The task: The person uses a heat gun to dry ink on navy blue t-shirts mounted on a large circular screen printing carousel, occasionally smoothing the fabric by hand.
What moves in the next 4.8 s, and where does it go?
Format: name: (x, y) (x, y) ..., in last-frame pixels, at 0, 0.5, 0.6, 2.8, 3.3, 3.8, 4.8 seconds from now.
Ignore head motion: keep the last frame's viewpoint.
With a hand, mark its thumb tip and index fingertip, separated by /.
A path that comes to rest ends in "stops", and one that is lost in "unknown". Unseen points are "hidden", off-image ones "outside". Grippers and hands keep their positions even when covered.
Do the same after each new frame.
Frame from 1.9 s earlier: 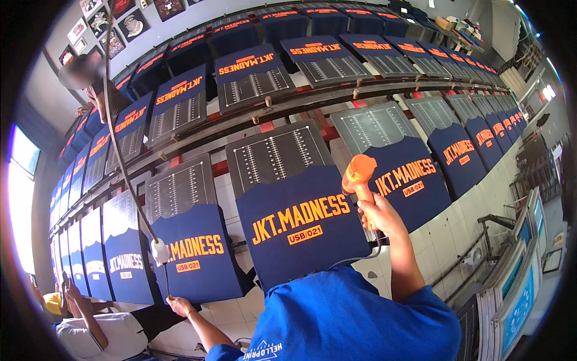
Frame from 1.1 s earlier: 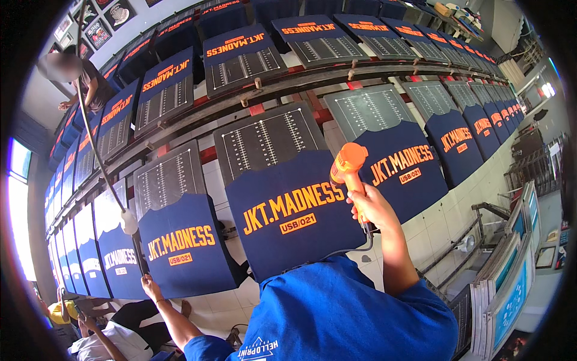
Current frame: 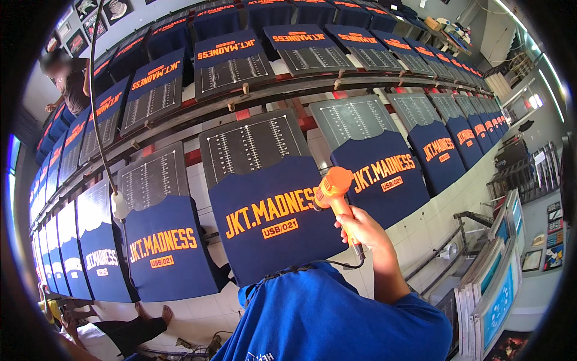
orange heat gun: (335, 191) (337, 188) (336, 188) (338, 179) (313, 176) (321, 192) (296, 176)
power cord with white socket: (119, 206) (119, 206) (119, 206) (119, 206) (119, 206) (119, 206) (139, 191)
left hand: (99, 238)/(86, 211) (106, 249)/(92, 220) (106, 251)/(92, 221) unknown
right hand: (339, 216)/(339, 218) (342, 217)/(339, 215) (342, 217)/(340, 215) (341, 208)/(337, 205) (318, 203)/(315, 199) (330, 217)/(327, 216) (301, 201)/(299, 199)

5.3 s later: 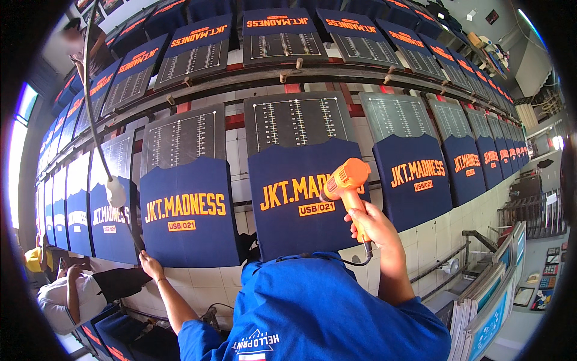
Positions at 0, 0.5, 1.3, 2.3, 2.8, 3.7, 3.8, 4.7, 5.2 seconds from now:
orange heat gun: (348, 182) (337, 171) (331, 182) (317, 169) (305, 163) (293, 167) (287, 168) (269, 189) (267, 177)
power cord with white socket: (115, 192) (133, 186) (141, 180) (135, 182) (139, 180) (153, 176) stops
left hand: (142, 250)/(142, 251) (148, 244)/(144, 248) (152, 244)/(145, 248) (153, 244)/(144, 248) (154, 244)/(146, 248) stops
right hand: (351, 210)/(347, 207) (341, 199)/(338, 196) (337, 212)/(333, 209) (324, 199)/(323, 198) (312, 192)/(312, 191) (298, 199)/(300, 197) (295, 197)/(296, 196) (283, 219)/(285, 216) (278, 209)/(283, 207)

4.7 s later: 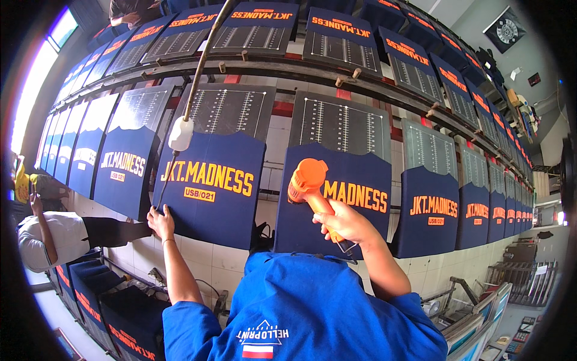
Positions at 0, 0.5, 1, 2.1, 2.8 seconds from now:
orange heat gun: (308, 183) (309, 172) (315, 187) (346, 204) (370, 207)
power cord with white socket: (181, 134) (178, 135) (175, 135) (170, 132) (172, 132)
right hand: (316, 215)/(316, 213) (312, 205)/(314, 204) (320, 219)/(322, 218) (349, 238)/(348, 233) (369, 236)/(366, 230)

